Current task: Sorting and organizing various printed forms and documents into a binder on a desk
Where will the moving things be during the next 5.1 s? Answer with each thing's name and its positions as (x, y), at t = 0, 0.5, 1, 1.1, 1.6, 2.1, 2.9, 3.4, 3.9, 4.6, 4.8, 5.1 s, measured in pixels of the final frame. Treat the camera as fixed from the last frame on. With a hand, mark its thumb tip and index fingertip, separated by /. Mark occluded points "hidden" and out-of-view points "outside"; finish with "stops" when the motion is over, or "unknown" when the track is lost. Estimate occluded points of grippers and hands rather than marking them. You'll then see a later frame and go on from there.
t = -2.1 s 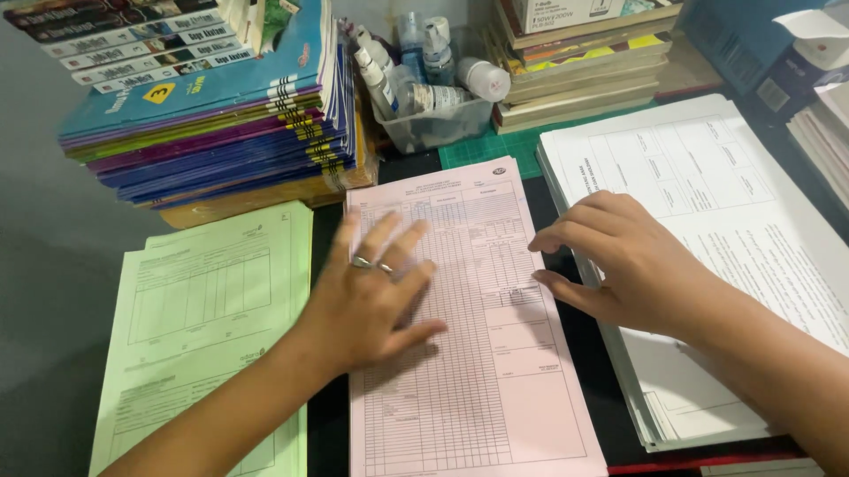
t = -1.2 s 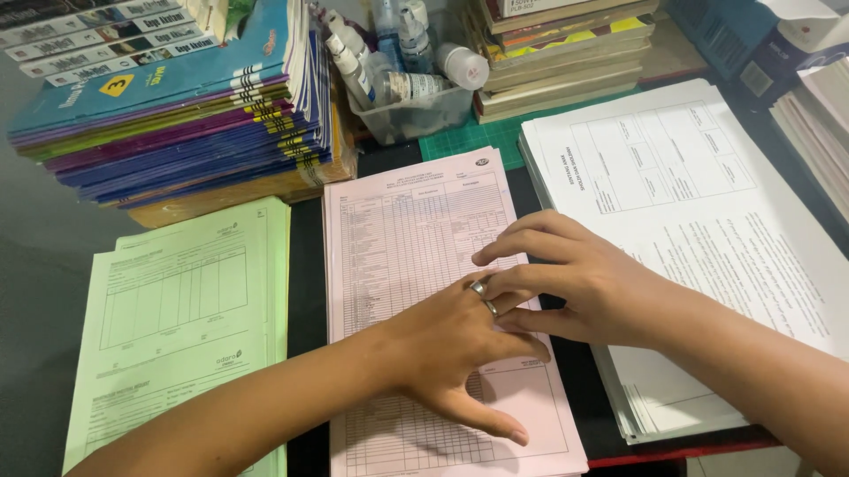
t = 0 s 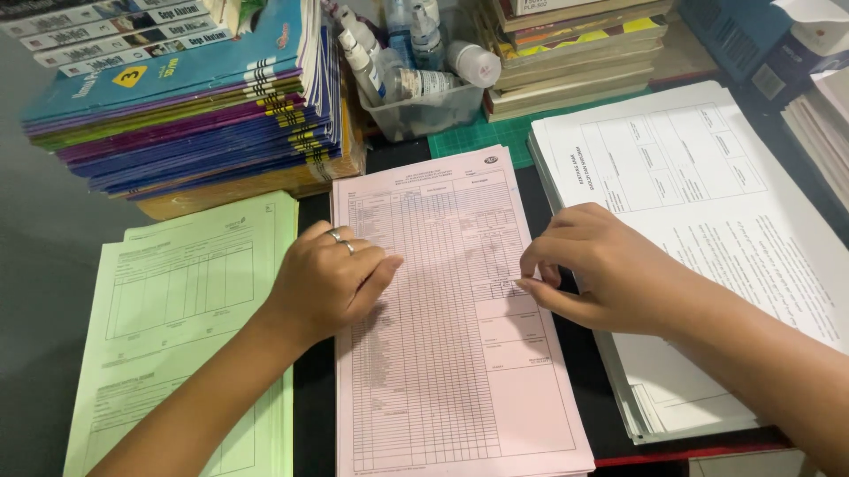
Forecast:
left hand: (397, 258)/(361, 283) (388, 265)/(351, 283) (395, 268)/(356, 285) (394, 269)/(356, 284) (389, 272)/(361, 291) (427, 372)/(409, 320) outside/(376, 347) outside/(371, 342) (511, 331)/(543, 195) (579, 314)/(646, 217) (585, 323)/(652, 217) (597, 332)/(668, 213)
right hand: (523, 287)/(525, 285) (524, 294)/(519, 276) (533, 298)/(522, 269) (533, 298)/(522, 270) (531, 295)/(523, 274) (517, 329)/(518, 302) outside/(532, 351) outside/(526, 355) outside outside outside outside

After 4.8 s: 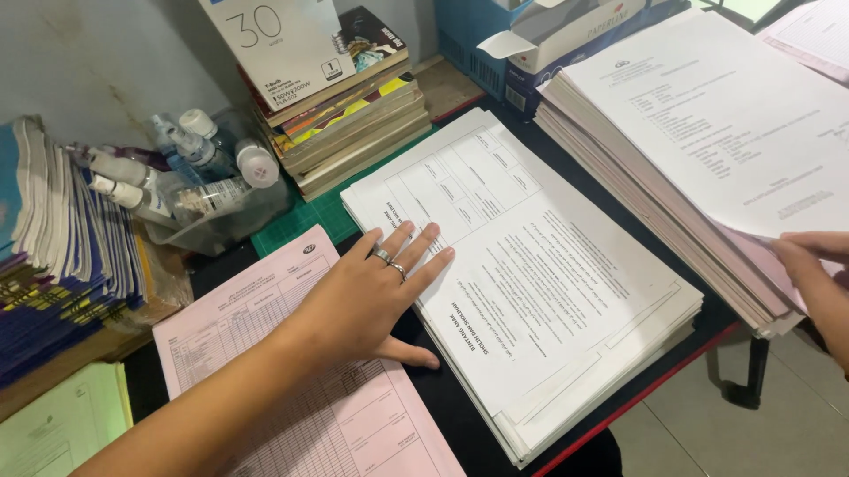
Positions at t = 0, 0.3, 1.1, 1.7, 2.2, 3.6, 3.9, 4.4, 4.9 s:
white printed letter sheet: (723, 129) (724, 125) (520, 254) (501, 257) (495, 260) (500, 270) (499, 269) (498, 270) (481, 253)
left hand: (438, 367)/(449, 252) (440, 377)/(455, 248) (459, 287)/(475, 283) (404, 305)/(406, 191) (389, 299)/(402, 176) (435, 156)/(443, 119) (436, 161)/(430, 115) (388, 311)/(411, 159) (381, 301)/(397, 163)
right hand: (783, 243)/(780, 231) (800, 231)/(811, 196) (623, 332)/(586, 288) (585, 346)/(538, 306) (599, 415)/(567, 254) (608, 385)/(577, 246) (615, 397)/(579, 243) (607, 387)/(583, 247) (616, 405)/(587, 248)

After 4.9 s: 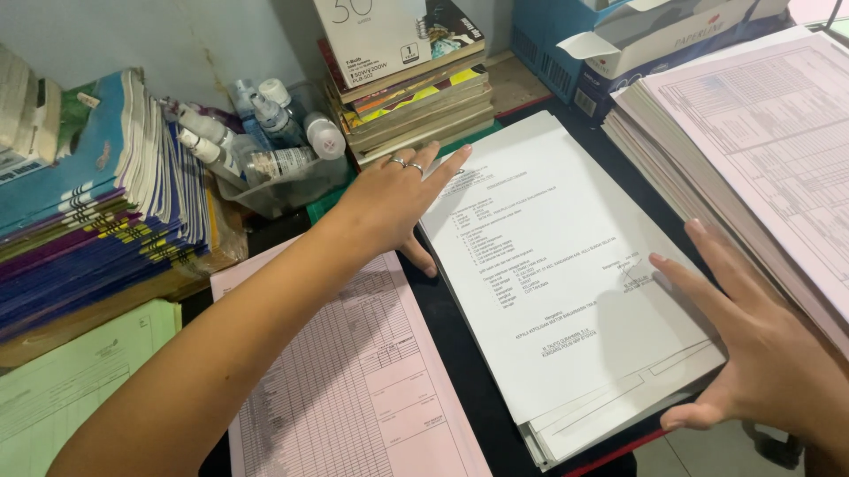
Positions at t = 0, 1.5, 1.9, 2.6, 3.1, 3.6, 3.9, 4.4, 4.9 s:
left hand: (426, 284)/(464, 149) (270, 408)/(216, 326) (270, 407)/(216, 328) (273, 407)/(215, 326) (268, 401)/(216, 323) (270, 400)/(220, 323) (269, 399)/(220, 321) (269, 397)/(219, 320) (260, 379)/(218, 319)
right hand: (661, 426)/(654, 260) (373, 293)/(368, 244) (370, 290)/(363, 245) (372, 281)/(371, 243) (371, 284)/(369, 252) stops

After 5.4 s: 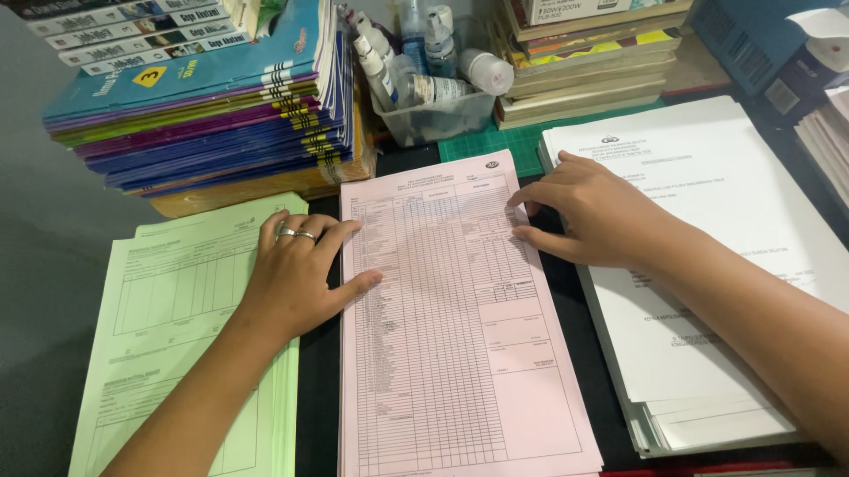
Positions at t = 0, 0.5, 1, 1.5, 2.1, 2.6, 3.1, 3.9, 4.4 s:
pink form with blue pen marks: hidden hidden outside outside outside outside outside (459, 317) (461, 312)
left hand: (377, 275)/(356, 226) (370, 270)/(356, 226) (364, 273)/(358, 222) (566, 248)/(591, 216) outside outside (718, 240)/(708, 215) (363, 255)/(333, 211) (362, 263)/(330, 212)

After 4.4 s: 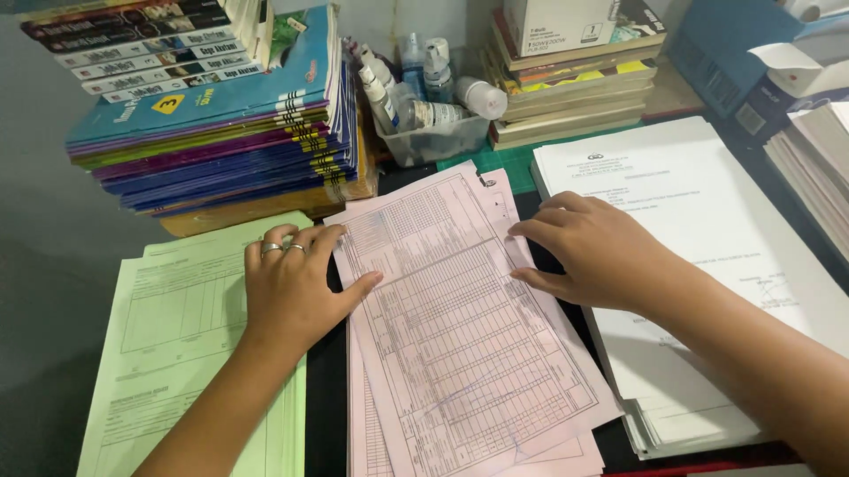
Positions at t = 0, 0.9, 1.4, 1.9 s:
pink form with blue pen marks: (467, 325) (452, 340) stops
left hand: (369, 279)/(339, 230) (372, 275)/(359, 239) (373, 274)/(357, 243) (334, 268)/(327, 254)

